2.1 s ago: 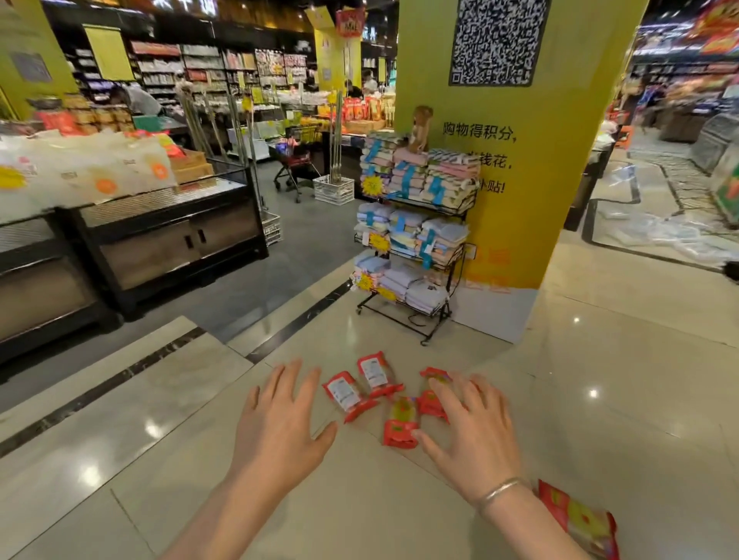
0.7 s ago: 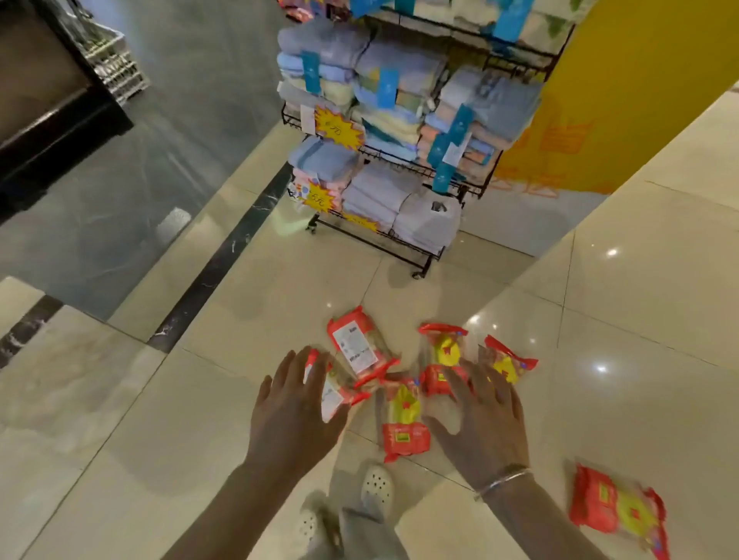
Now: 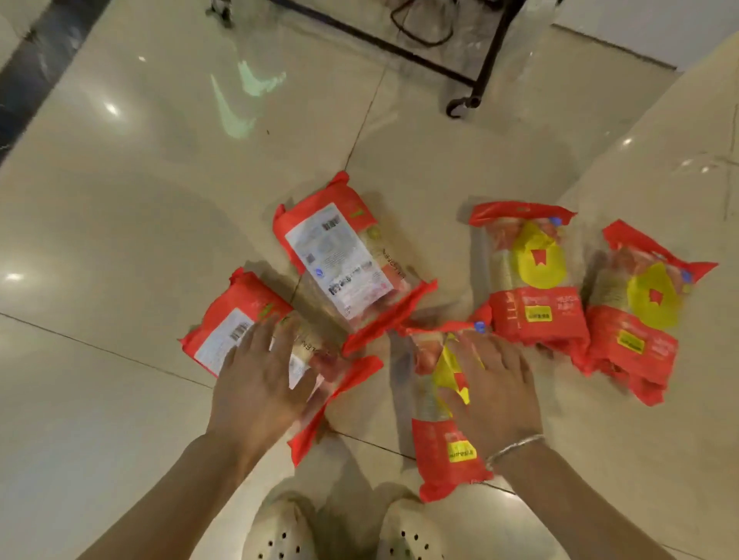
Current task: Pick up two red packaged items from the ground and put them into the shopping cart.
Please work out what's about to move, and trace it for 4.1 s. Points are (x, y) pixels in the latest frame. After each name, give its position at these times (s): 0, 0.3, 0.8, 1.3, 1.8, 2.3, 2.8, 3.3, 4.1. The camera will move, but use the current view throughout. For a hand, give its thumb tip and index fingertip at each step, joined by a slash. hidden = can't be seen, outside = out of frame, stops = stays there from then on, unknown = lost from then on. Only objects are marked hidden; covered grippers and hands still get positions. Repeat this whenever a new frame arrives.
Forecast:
red pack of paper cups, white label up: (281, 360) (281, 360) (277, 364) (279, 357) (314, 300) hidden hidden hidden hidden
red pack of paper cups with gold emblem: (448, 410) (448, 410) (455, 410) (444, 410) (507, 377) hidden hidden hidden hidden
left hand: (319, 369)/(296, 332) (292, 358)/(276, 316) (288, 353)/(215, 359) (282, 353)/(239, 349) (322, 315)/(272, 242) unknown
right hand: (440, 392)/(451, 350) (427, 385)/(445, 315) (432, 377)/(515, 331) (427, 383)/(464, 366) (524, 349)/(581, 330) unknown

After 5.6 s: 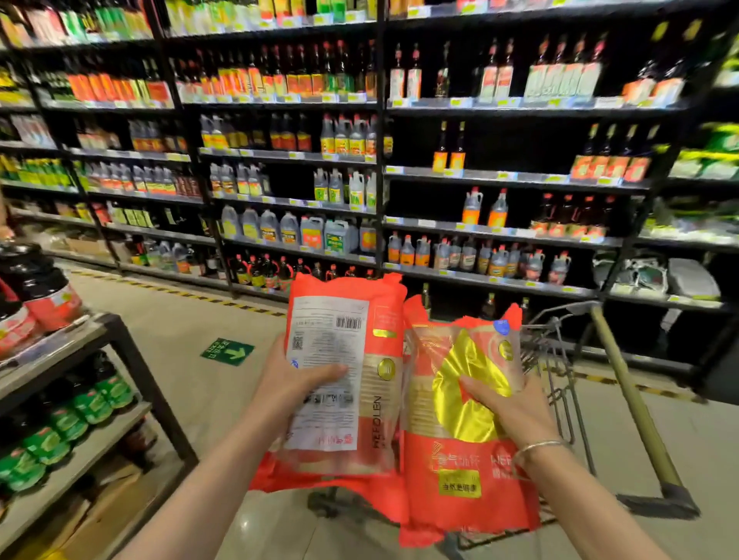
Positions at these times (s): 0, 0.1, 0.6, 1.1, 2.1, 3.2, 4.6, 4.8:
red pack of paper cups, white label up: (343, 387) (346, 348) (402, 304) (417, 332) (420, 336) hidden hidden hidden
red pack of paper cups with gold emblem: (465, 421) (456, 390) (471, 355) (466, 387) (461, 361) hidden hidden hidden
left hand: (344, 375)/(320, 341) (355, 346)/(330, 316) (406, 325)/(398, 305) (416, 357)/(403, 344) (453, 313)/(444, 290) unknown
right hand: (462, 386)/(495, 382) (456, 360)/(492, 360) (476, 347)/(508, 357) (464, 380)/(490, 389) (489, 334)/(511, 340) unknown

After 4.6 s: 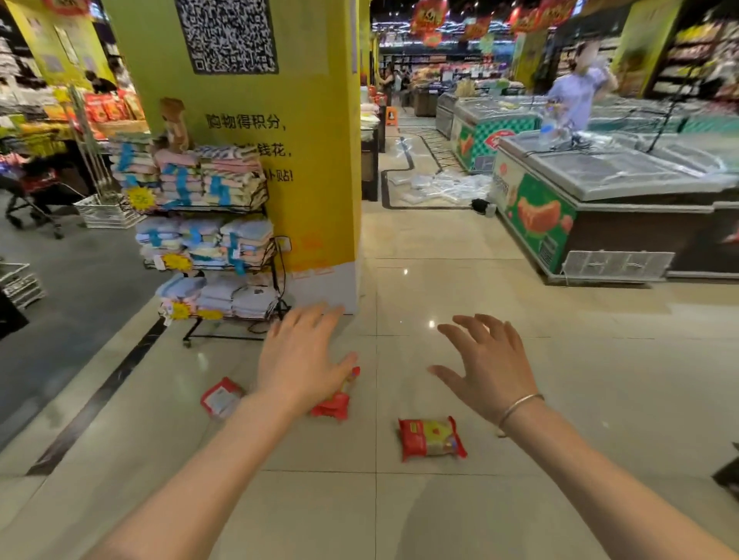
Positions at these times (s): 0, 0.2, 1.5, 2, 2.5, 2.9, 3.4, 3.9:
red pack of paper cups with gold emblem: (431, 438) (431, 438) (431, 438) (426, 443) (387, 410) (353, 383) (356, 389) (377, 371)
red pack of paper cups with gold emblem: (336, 398) (336, 398) (336, 398) (336, 398) (336, 398) (329, 395) (330, 400) (348, 369)
left hand: (358, 347)/(342, 296) (358, 293)/(344, 262) (384, 353)/(385, 342) (381, 393)/(385, 380) (358, 380)/(354, 371) (332, 382)/(322, 375) (337, 391)/(332, 391) (353, 357)/(347, 360)
right hand: (427, 364)/(437, 325) (412, 313)/(421, 285) (408, 377)/(413, 368) (422, 440)/(414, 420) (382, 405)/(389, 394) (354, 380)/(366, 380) (356, 379)/(366, 382) (374, 350)/(386, 356)

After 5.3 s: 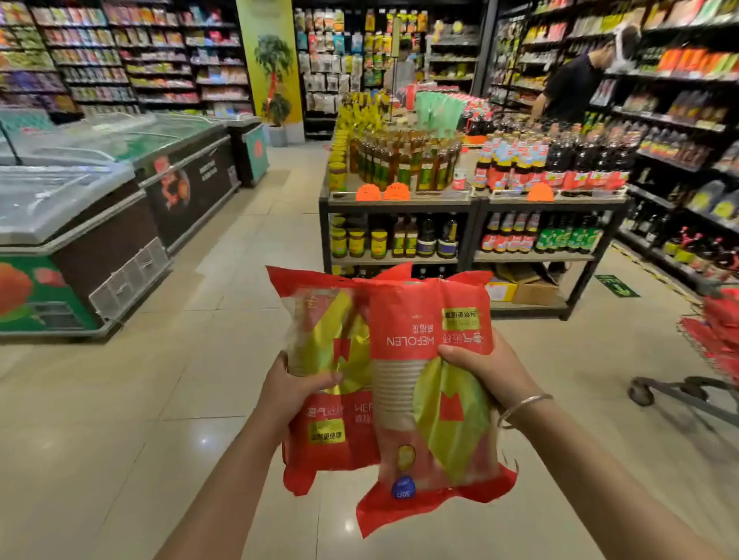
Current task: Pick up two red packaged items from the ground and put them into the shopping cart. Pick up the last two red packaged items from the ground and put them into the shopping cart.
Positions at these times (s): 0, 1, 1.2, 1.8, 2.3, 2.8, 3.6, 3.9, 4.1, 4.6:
red pack of paper cups with gold emblem: (433, 395) (736, 273) outside outside outside outside outside stops
red pack of paper cups with gold emblem: (335, 375) (654, 245) (686, 236) outside outside outside outside stops
left hand: (344, 381)/(319, 352) (670, 241)/(643, 237) (701, 234)/(678, 231) outside outside outside outside outside outside outside
right hand: (437, 355)/(443, 327) outside outside outside outside outside outside outside outside outside

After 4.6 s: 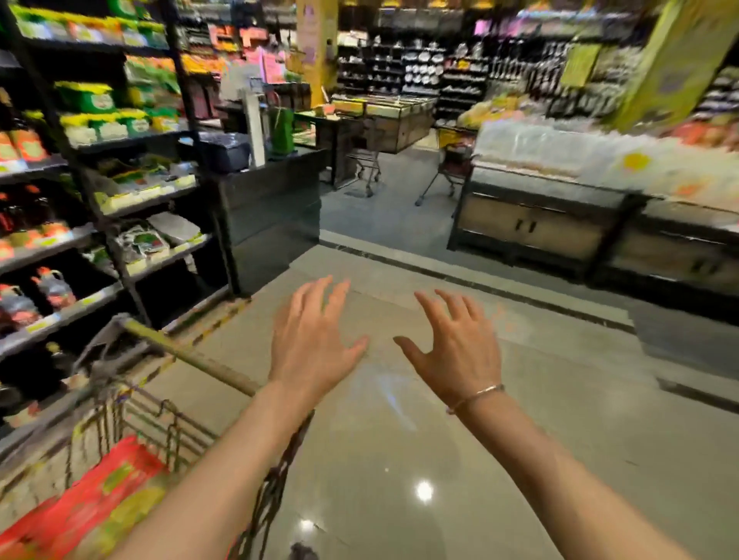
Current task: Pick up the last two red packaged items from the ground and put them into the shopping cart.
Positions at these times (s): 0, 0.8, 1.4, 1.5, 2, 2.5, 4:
left hand: (367, 335)/(341, 276) outside outside outside outside outside outside
right hand: (394, 340)/(420, 296) outside outside outside outside outside outside

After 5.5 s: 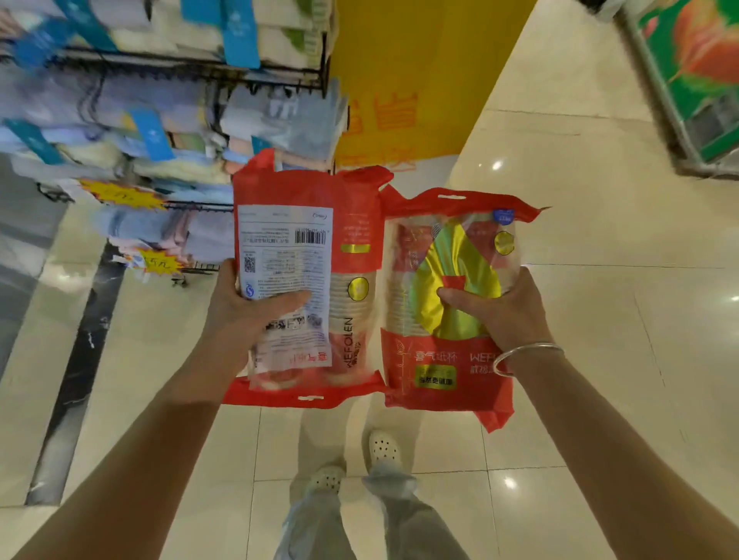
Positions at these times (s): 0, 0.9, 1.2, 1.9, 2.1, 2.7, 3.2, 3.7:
red pack of paper cups, white label up: (309, 283) outside hidden hidden hidden hidden hidden hidden
left hand: (311, 305)/(276, 263) outside unknown

